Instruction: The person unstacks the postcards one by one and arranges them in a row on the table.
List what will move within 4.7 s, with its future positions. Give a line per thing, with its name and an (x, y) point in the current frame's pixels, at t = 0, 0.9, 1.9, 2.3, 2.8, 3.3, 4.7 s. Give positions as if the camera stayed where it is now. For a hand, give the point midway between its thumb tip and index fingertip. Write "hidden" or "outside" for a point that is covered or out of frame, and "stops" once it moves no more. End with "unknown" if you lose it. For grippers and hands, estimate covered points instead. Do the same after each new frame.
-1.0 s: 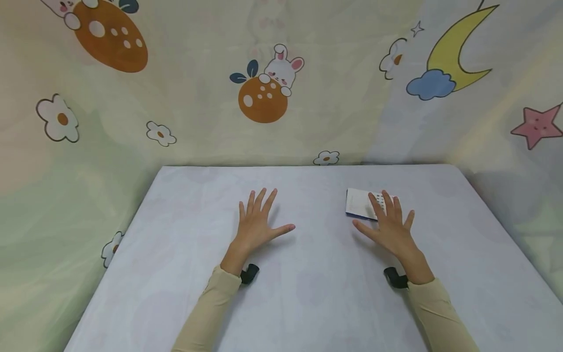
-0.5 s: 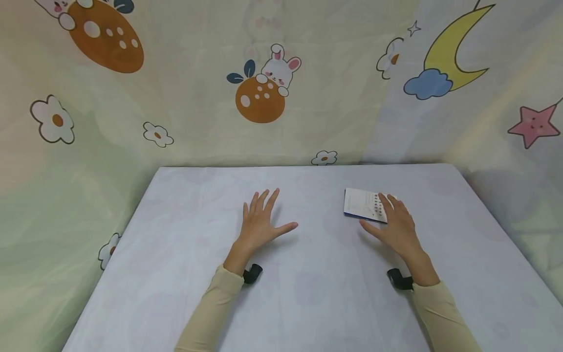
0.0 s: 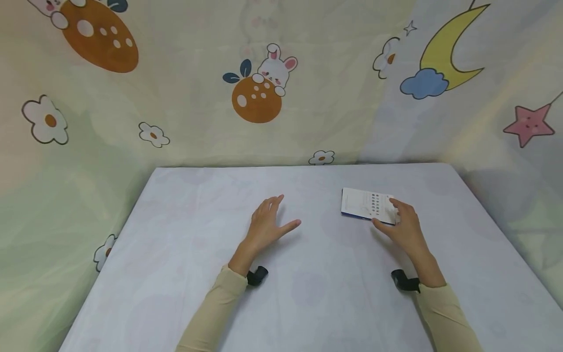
left hand: (292, 209) (311, 213) (334, 216) (340, 214) stops
right hand: (386, 211) (396, 216) (402, 216) (399, 218) (399, 220) (398, 219) (401, 214)

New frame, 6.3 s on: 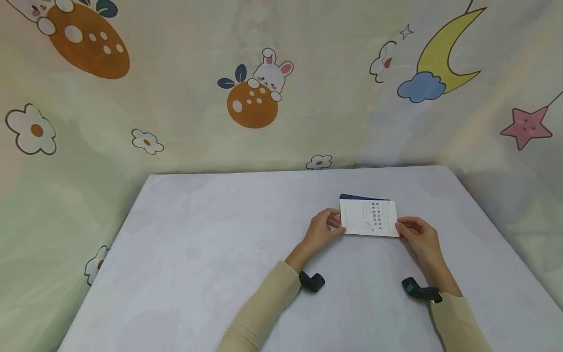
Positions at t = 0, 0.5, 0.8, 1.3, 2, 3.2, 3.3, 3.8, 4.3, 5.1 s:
white postcard: (369, 218) (379, 225) (385, 230) (394, 236) (406, 245) (412, 252) stops
left hand: (345, 222) (355, 233) (360, 238) (369, 245) (381, 258) (389, 267) (389, 267) (382, 253) (364, 234) (348, 224)
right hand: (401, 222) (413, 226) (417, 229) (426, 235) (438, 241) (446, 248) (446, 248) (443, 240) (423, 231) (402, 222)

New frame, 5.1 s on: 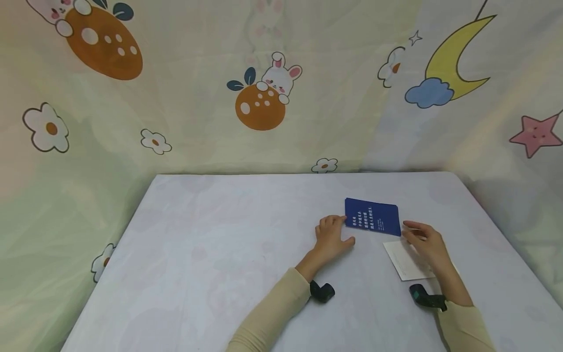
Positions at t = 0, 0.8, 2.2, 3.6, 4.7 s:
blue postcard with several lines of small text: (372, 216) (373, 216) (376, 218) (367, 234) (363, 252)
left hand: (354, 228) (353, 229) (353, 230) (344, 240) (338, 261)
right hand: (409, 228) (406, 230) (410, 227) (400, 240) (397, 256)

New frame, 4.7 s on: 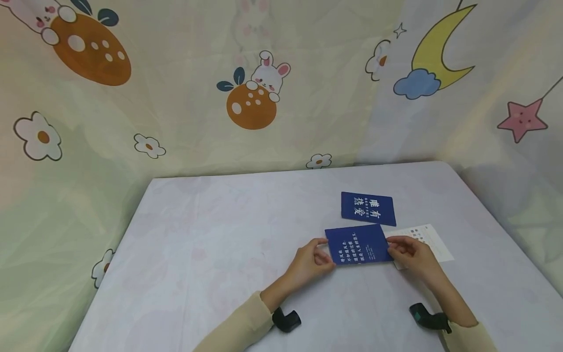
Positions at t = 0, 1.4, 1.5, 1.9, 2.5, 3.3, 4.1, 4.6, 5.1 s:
blue postcard with several lines of small text: (358, 244) (358, 255) stops
left hand: (334, 255) (333, 266) (333, 266) (333, 265) (335, 266) (333, 248) (342, 236) (346, 228) (346, 225)
right hand: (392, 246) (392, 256) (392, 256) (392, 256) (393, 253) (400, 240) (401, 220) (400, 215) (398, 220)

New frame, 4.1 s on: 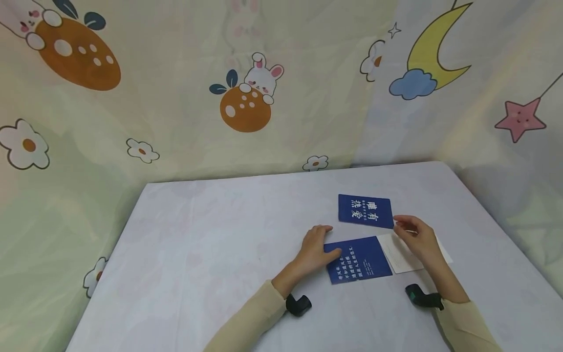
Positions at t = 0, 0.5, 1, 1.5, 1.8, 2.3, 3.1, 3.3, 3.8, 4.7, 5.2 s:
blue postcard with four large characters: (365, 211) (365, 211) (364, 210) (363, 210) (363, 210) (362, 210) (361, 211) (360, 211) (354, 214) (342, 220) (332, 225)
left hand: (339, 240) (343, 231) (343, 228) (342, 228) (340, 227) (340, 226) (338, 224) (336, 224) (331, 227) (317, 237) (307, 244)
right hand: (399, 222) (398, 217) (396, 222) (394, 221) (395, 220) (395, 219) (396, 217) (393, 219) (388, 221) (376, 226) (365, 231)

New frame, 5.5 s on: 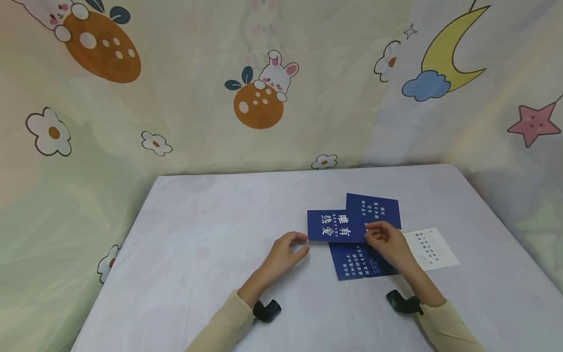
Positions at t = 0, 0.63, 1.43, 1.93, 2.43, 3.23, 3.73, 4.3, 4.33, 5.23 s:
blue postcard with four large characters: (336, 226) (327, 231) (314, 238) (307, 246) (304, 254) stops
left hand: (311, 244) (302, 251) (287, 259) (279, 267) (276, 276) (276, 286) (276, 285) (276, 281) (276, 280) (302, 262)
right hand: (369, 232) (360, 236) (347, 243) (340, 251) (337, 258) (335, 263) (335, 264) (336, 261) (336, 260) (354, 244)

